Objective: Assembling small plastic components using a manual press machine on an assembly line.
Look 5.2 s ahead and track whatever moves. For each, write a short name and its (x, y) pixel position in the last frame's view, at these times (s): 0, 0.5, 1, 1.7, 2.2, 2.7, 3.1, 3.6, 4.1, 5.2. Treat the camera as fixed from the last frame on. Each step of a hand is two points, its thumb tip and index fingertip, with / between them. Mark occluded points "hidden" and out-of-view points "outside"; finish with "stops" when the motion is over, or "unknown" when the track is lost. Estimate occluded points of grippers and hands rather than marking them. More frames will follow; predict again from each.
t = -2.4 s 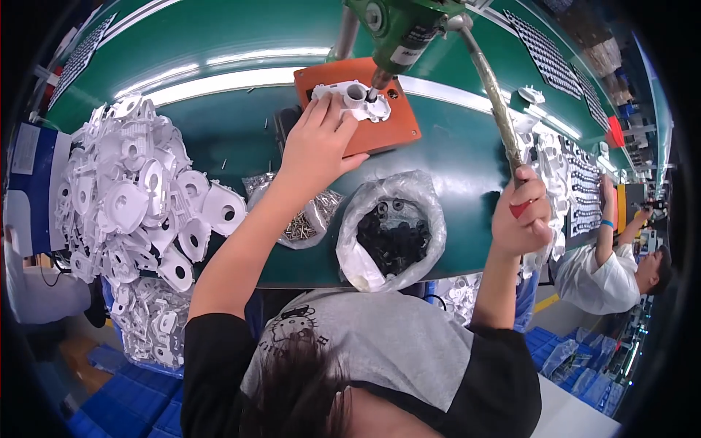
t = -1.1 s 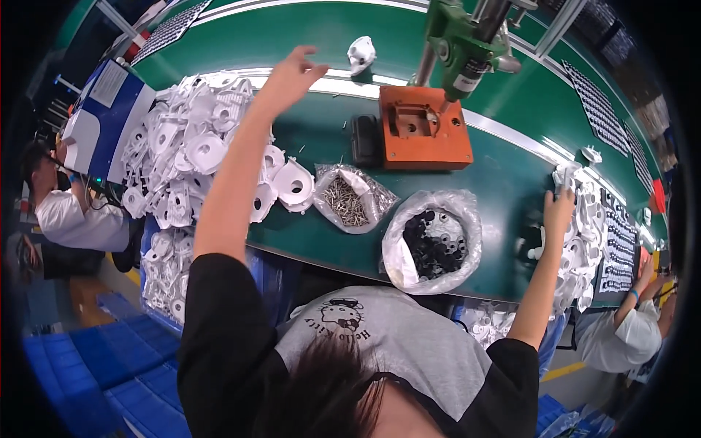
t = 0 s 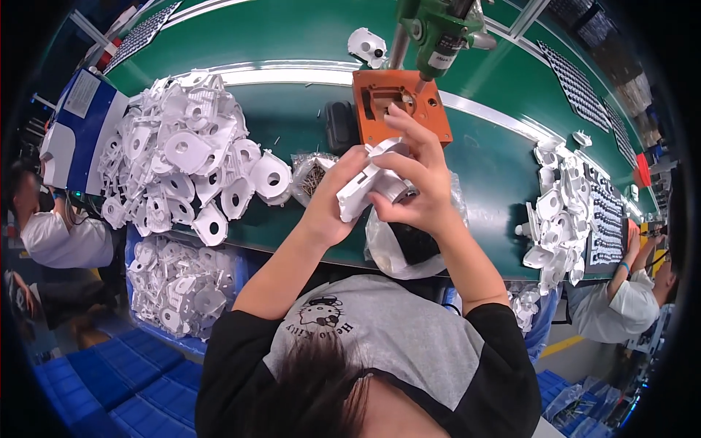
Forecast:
white plastic housing with tube socket: (386, 178) (378, 187) (387, 162) (402, 104) (398, 102) (393, 102) (392, 103) (395, 104) (398, 105) (391, 102)
white plastic base plate: (357, 192) (358, 188) (371, 172) hidden hidden hidden hidden hidden hidden hidden
small black plastic cap: hidden hidden hidden hidden (433, 102) (411, 100) stops
left hand: (350, 152)/(380, 149) (348, 155)/(362, 161) (367, 152)/(362, 147) (379, 93)/(379, 75) (399, 148)/(388, 111) (398, 145)/(391, 111) (396, 137)/(390, 114) (383, 116)/(388, 111) (389, 122)/(390, 111) (402, 143)/(390, 111)
right hand: (372, 192)/(373, 160) (378, 197)/(377, 148) (396, 187)/(416, 139) (426, 203)/(430, 195) (441, 106)/(436, 98) (415, 101)/(417, 96) (412, 113)/(412, 102) (333, 195)/(334, 192) (335, 191)/(333, 184) (426, 88)/(427, 75)

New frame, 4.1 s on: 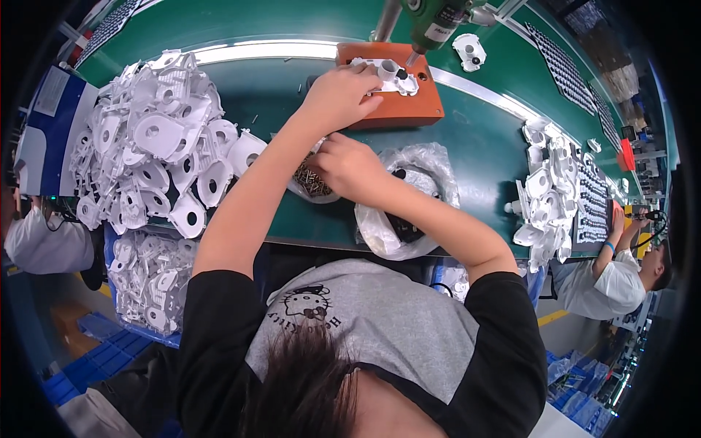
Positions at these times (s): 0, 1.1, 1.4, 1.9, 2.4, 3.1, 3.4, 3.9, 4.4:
press lever with red knob: hidden hidden hidden (531, 74) (515, 37) outside outside outside hidden
white plastic housing with tube socket: (384, 77) (375, 71) (379, 68) (391, 61) (423, 78) (347, 30) (308, 1) (312, 20) (312, 20)
white plastic housing with tube socket: (518, 201) (518, 201) (518, 201) (518, 201) (520, 202) (522, 202) (520, 195) (507, 177) (460, 157)
white plastic base plate: hidden (249, 161) (249, 161) (249, 161) (249, 161) (249, 161) (249, 161) (249, 161) (346, 146)
left hand: (374, 96)/(374, 84) (387, 117)/(374, 84) (387, 121)/(378, 87) (377, 118)/(368, 85) (380, 104)/(365, 66) (312, 20)/(317, 27) (294, 56)/(280, 30) (237, 161)/(252, 127) (318, 107)/(335, 97)
right hand: (318, 171)/(315, 164) (411, 61)/(412, 47) outside (567, 160)/(550, 170) unknown

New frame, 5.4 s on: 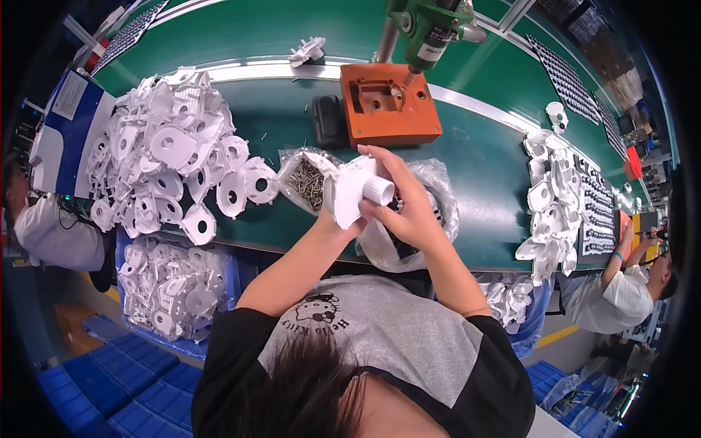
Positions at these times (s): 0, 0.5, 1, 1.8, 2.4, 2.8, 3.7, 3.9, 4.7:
white plastic housing with tube socket: (361, 191) (396, 169) (407, 114) (385, 96) (382, 96) (382, 96) (377, 96) (387, 96) (386, 97)
small black plastic cap: hidden hidden hidden (447, 148) (404, 93) (408, 91) (419, 85) stops
left hand: (359, 165)/(377, 153) (376, 206)/(393, 185) (399, 121)/(391, 108) (393, 127)/(386, 100) (393, 137)/(383, 105) (391, 130)/(380, 104) (366, 106)/(373, 99) (390, 133)/(382, 98) (398, 140)/(387, 104)
right hand: (364, 207)/(366, 149) (401, 185)/(413, 139) (422, 218)/(423, 210) (436, 158)/(436, 143) (406, 95)/(406, 91) (403, 102)/(401, 98) (326, 180)/(326, 174) (389, 149)/(386, 143) (403, 90)/(410, 88)

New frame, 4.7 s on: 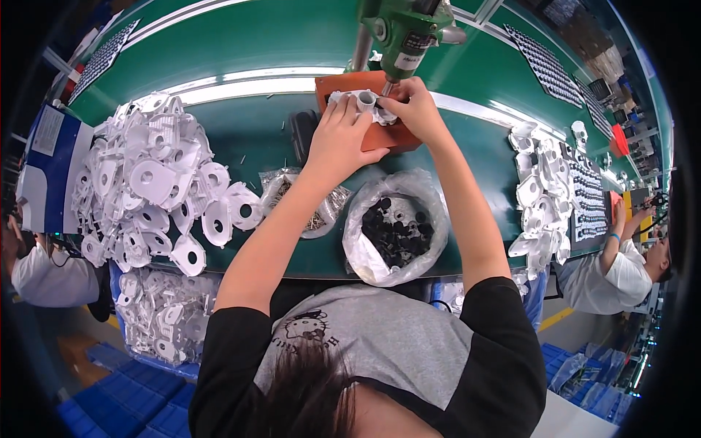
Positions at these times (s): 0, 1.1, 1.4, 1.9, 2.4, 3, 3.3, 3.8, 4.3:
press lever with red knob: hidden hidden (542, 60) (535, 66) (450, 11) (450, 11) (450, 11) (450, 11) hidden
white plastic housing with tube socket: (364, 106) (408, 115) (370, 106) (365, 107) (371, 108) (282, 60) (279, 65) (289, 63) (264, 59)
white plastic housing with tube socket: hidden hidden hidden hidden hidden (527, 247) (513, 248) (487, 233) (477, 227)
left hand: (379, 150)/(364, 115) (411, 163)/(400, 123) (382, 155)/(366, 125) (379, 153)/(362, 125) (359, 111)/(359, 88) (294, 54)/(275, 40) (289, 61)/(274, 46) (299, 63)/(284, 43) (267, 63)/(248, 42)

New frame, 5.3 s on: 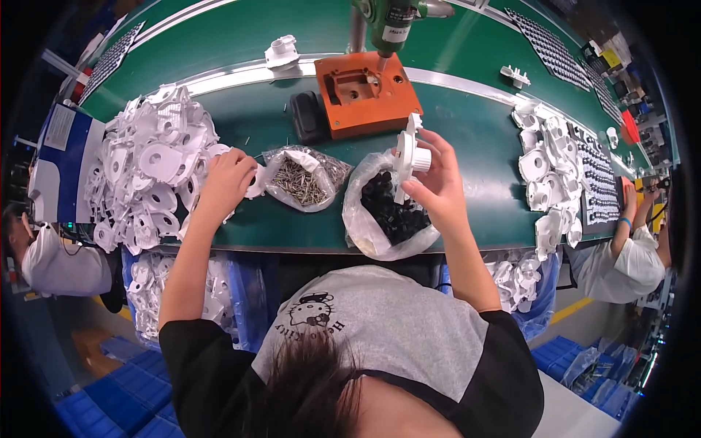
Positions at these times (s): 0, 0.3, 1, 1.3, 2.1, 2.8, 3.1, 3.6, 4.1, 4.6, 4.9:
white plastic housing with tube socket: (410, 158) (401, 158) (344, 150) (379, 149) (360, 81) (365, 81) (367, 83) (363, 83) stops
white plastic base plate: (252, 180) (247, 156) (329, 154) (353, 157) hidden hidden hidden hidden hidden hidden hidden
small black plastic cap: hidden hidden hidden hidden hidden hidden (402, 205) (391, 84) (381, 80) stops
left hand: (251, 173)/(251, 163) (243, 148)/(242, 142) (320, 133)/(324, 132) (341, 153)/(339, 131) (345, 68)/(340, 72) (356, 96)/(349, 67) (364, 109)/(351, 80) (375, 128)/(361, 92) (375, 130)/(361, 96) (367, 127)/(363, 92) (367, 126)/(361, 94)
right hand: (401, 186)/(420, 128) (389, 187)/(407, 132) (336, 187)/(354, 120) (354, 172)/(397, 108) (389, 200)/(390, 190) (396, 207)/(399, 201) (397, 205)/(401, 199) (400, 86)/(401, 81) (385, 75)/(390, 78) (385, 75)/(395, 69) (339, 165)/(339, 158)

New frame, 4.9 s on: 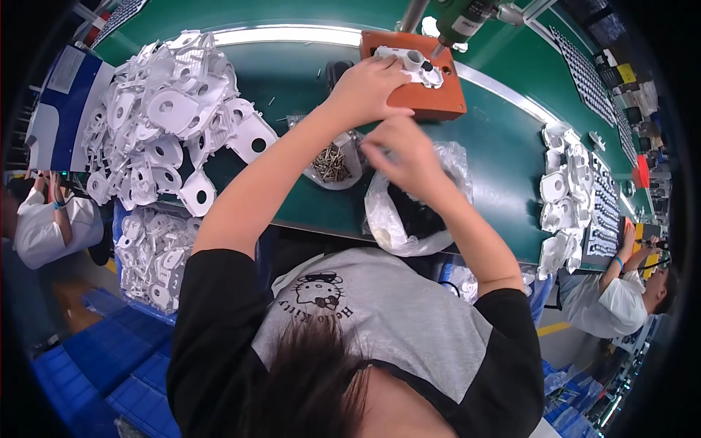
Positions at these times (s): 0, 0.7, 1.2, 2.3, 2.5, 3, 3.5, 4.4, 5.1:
white plastic housing with tube socket: (410, 66) (409, 66) (408, 65) (406, 67) (408, 67) (407, 69) (407, 65) (416, 67) (359, 21)
white plastic housing with tube socket: hidden hidden hidden hidden hidden hidden hidden (568, 234) (553, 186)
left hand: (405, 110)/(405, 76) (406, 108)/(405, 75) (406, 109)/(406, 75) (417, 112)/(414, 72) (417, 113)/(414, 72) (418, 116)/(415, 74) (417, 112)/(414, 71) (412, 61)/(408, 36) (368, 21)/(348, 3)
right hand: (373, 145)/(375, 138) (318, 161)/(313, 156) (438, 83)/(438, 80) (431, 71)/(431, 66) (452, 62)/(442, 59) unknown

